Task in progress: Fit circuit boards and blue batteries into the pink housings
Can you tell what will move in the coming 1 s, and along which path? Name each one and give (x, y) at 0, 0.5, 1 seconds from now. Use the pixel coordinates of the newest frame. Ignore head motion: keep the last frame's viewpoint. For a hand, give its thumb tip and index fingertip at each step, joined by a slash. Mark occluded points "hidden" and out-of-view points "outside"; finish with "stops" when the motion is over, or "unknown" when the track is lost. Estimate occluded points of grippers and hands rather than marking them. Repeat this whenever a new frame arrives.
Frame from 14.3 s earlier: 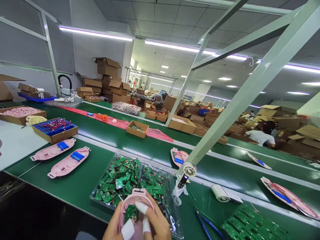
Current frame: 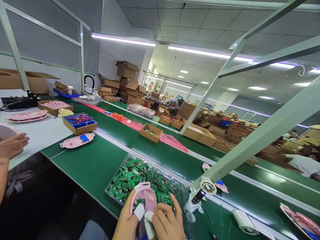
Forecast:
right hand: (156, 217)/(149, 220) (153, 220)/(147, 233) (149, 218)/(145, 230)

